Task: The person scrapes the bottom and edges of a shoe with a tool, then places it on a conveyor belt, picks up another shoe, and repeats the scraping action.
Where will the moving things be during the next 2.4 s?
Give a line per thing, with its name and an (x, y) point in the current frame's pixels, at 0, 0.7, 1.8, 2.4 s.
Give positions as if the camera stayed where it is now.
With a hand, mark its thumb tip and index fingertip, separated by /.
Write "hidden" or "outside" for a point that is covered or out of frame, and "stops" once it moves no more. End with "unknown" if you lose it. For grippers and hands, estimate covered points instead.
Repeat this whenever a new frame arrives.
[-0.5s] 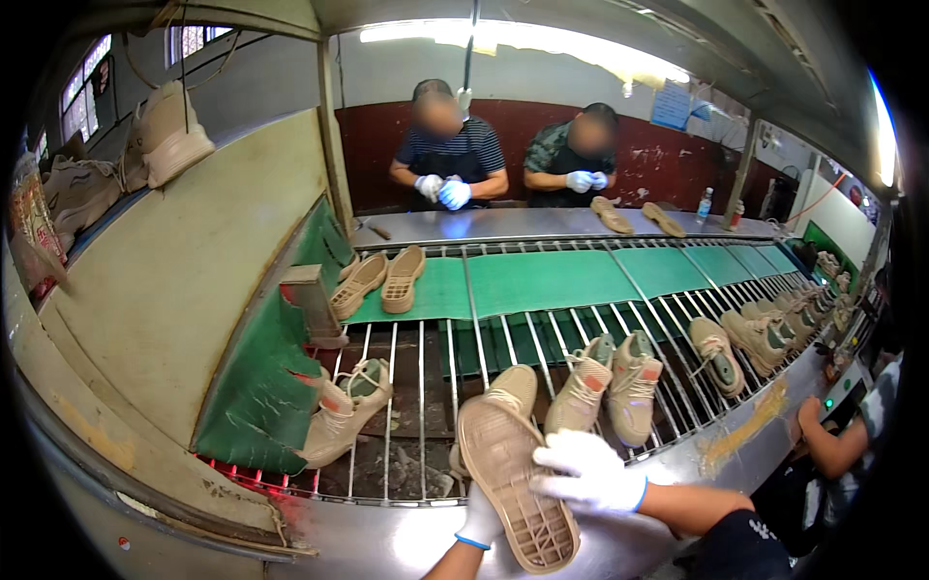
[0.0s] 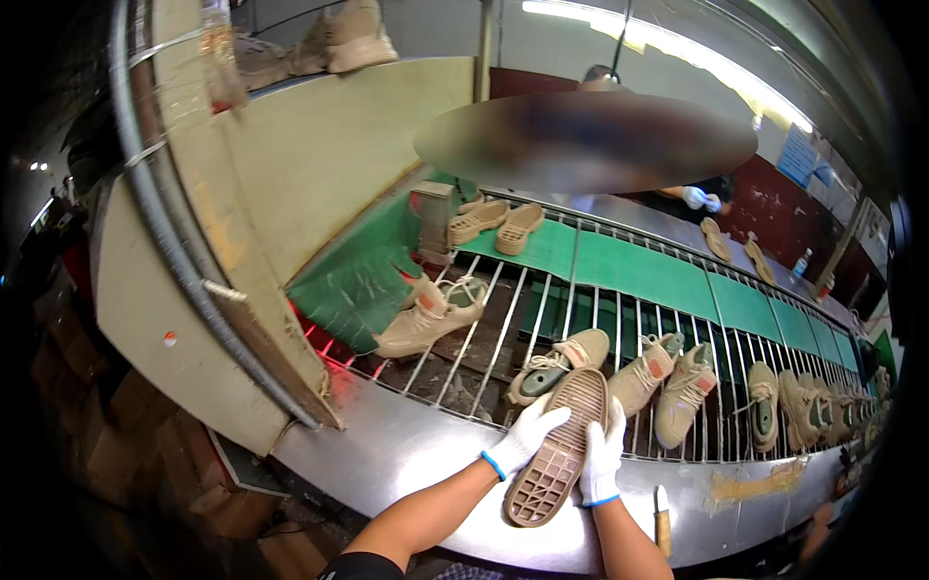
right hand: (592, 429)/(613, 403) (605, 410)/(609, 386) (581, 421)/(595, 394) (589, 410)/(600, 384)

